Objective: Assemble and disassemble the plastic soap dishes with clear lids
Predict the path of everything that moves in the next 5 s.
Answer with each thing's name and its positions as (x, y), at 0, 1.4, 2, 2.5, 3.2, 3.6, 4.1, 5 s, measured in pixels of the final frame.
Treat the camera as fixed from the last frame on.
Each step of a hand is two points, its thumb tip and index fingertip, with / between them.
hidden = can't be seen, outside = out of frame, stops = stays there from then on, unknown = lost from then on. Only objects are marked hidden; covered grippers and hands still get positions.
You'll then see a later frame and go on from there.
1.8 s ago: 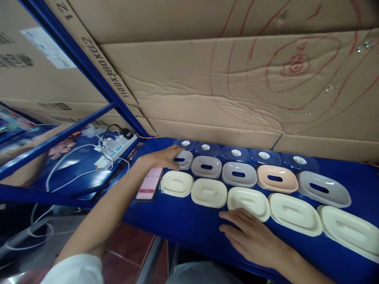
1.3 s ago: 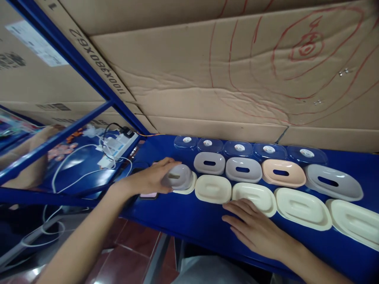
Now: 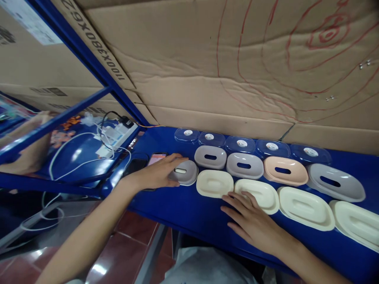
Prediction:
clear lid with sticker: (187, 135) (187, 138) (180, 169) (182, 170) (181, 170) (182, 171) (183, 170) (184, 174)
left hand: (180, 184)/(190, 160) (185, 147)/(191, 129) (172, 180)/(188, 158) (174, 181)/(189, 162) (172, 181)/(185, 157) (175, 183)/(186, 157) (170, 184)/(186, 160) (173, 189)/(187, 164)

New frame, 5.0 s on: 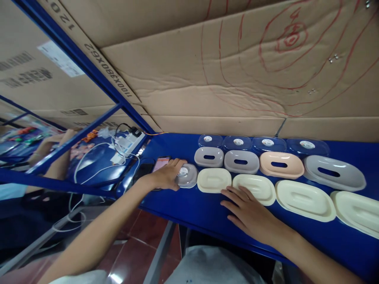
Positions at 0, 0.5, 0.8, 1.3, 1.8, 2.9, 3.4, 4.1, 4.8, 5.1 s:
cream soap dish base: hidden hidden hidden (186, 185) (186, 185) (183, 179) stops
left hand: (176, 188)/(189, 165) (180, 190)/(189, 162) (181, 188)/(186, 160) (183, 188)/(187, 160) (183, 186)/(185, 160) (180, 189)/(182, 159) (182, 192)/(184, 160) stops
right hand: (230, 213)/(221, 205) (231, 213)/(221, 204) (228, 215)/(221, 204) (220, 214)/(214, 201) (188, 208)/(191, 182) (192, 201)/(195, 181) stops

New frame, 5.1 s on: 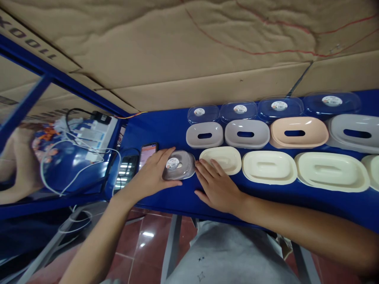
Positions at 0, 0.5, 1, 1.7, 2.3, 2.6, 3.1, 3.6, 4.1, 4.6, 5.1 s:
gray slotted soap dish tray: (179, 167) (179, 166) (165, 127) (170, 119) (164, 117) stops
clear lid with sticker: (178, 163) (178, 163) (163, 122) (169, 114) (163, 113) stops
cream soap dish base: (179, 167) (179, 166) (163, 129) (169, 121) (165, 118) stops
gray slotted soap dish tray: (204, 136) (204, 136) (204, 136) (204, 136) (204, 136) (203, 135) (202, 126) (212, 148) (206, 161) (206, 163) (203, 162)
cream soap dish base: (221, 160) (221, 160) (221, 160) (221, 160) (221, 159) (213, 167) (215, 168) (211, 167) (208, 162) stops
left hand: (183, 183)/(176, 148) (181, 179)/(176, 147) (168, 139)/(159, 111) (173, 127)/(163, 104) (209, 188)/(214, 164) (208, 187)/(205, 176) (202, 181)/(204, 161) (206, 179)/(195, 138) (202, 183)/(199, 143) (202, 180)/(204, 149) (205, 177)/(204, 147)

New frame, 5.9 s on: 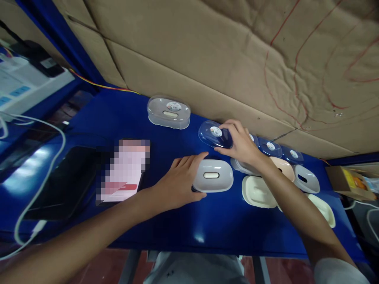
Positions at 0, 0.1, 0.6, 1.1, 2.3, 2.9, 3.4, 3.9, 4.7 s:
gray slotted soap dish tray: (212, 175) (213, 175) (220, 192) (221, 191) (206, 127) stops
clear lid with sticker: (215, 135) (222, 135) (221, 189) (221, 188) (206, 122) (209, 122) stops
cream soap dish base: (211, 175) (212, 175) hidden hidden (207, 128) stops
gray slotted soap dish tray: (243, 166) (243, 166) (243, 166) (243, 166) (243, 166) (243, 166) (247, 160) (242, 167) (234, 182)
cream soap dish base: (259, 192) (259, 192) (259, 192) (259, 192) (259, 192) (257, 191) (235, 193) (235, 199) (217, 186)
left hand: (202, 192)/(208, 155) (203, 192)/(208, 153) (208, 206)/(221, 163) (210, 208)/(223, 165) (202, 179)/(216, 159) (212, 194)/(226, 178) (221, 200)/(233, 182) (222, 205)/(233, 189) (217, 191)/(231, 166)
right hand: (217, 147)/(219, 128) (222, 150)/(227, 127) (225, 208)/(222, 184) (224, 208)/(221, 182) (210, 135)/(212, 116) (265, 187)/(261, 186) (252, 181)/(248, 172) (247, 179)/(255, 160) (244, 195)/(247, 178)

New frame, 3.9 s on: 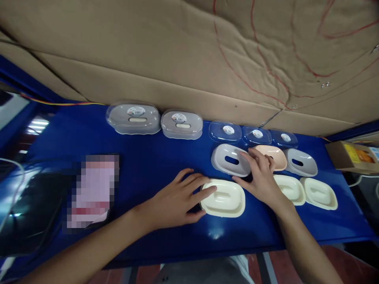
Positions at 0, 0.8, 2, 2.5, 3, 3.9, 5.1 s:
gray slotted soap dish tray: (232, 160) (221, 178) (216, 175) (216, 186) (214, 189) (213, 188) (208, 185)
clear lid with sticker: (226, 132) (226, 132) (226, 132) (226, 132) (226, 132) (226, 132) (219, 149)
cream soap dish base: (223, 198) (200, 187) (214, 175) (214, 184) (212, 188) (212, 186) (206, 184)
left hand: (206, 208)/(215, 189) (201, 193)/(209, 166) (203, 194)/(206, 165) (202, 207)/(210, 171) (204, 208)/(212, 173) (202, 206)/(213, 170) (197, 200)/(208, 170)
right hand: (234, 174)/(240, 152) (230, 192)/(229, 175) (227, 189)/(223, 168) (227, 200)/(223, 174) (225, 204)/(220, 178) (223, 202)/(218, 175) (226, 167)/(231, 142)

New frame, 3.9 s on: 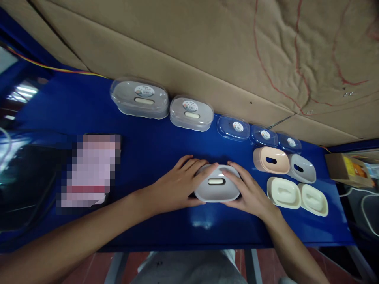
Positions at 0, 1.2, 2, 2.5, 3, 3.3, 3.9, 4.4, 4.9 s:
gray slotted soap dish tray: (217, 183) (213, 179) (217, 173) (217, 173) (217, 173) (223, 161) (227, 127) stops
clear lid with sticker: (233, 128) (226, 144) (221, 167) (218, 170) (218, 170) (225, 158) (229, 124) stops
cream soap dish base: (216, 181) (211, 178) (215, 172) (213, 171) (213, 170) (221, 159) (227, 128) stops
left hand: (202, 199)/(219, 166) (198, 194)/(214, 164) (203, 188)/(207, 144) (203, 189)/(208, 150) (203, 187)/(209, 152) (202, 178)/(210, 149) (201, 177)/(212, 157) (201, 177)/(211, 160) (204, 183)/(217, 168)
right hand: (223, 198)/(224, 171) (231, 164)/(239, 140) (229, 186)/(232, 164) (228, 189)/(228, 167) (227, 188)/(227, 168) (231, 177)/(235, 157) (236, 137)/(239, 121) (288, 177)/(284, 170) (270, 192)/(271, 183)

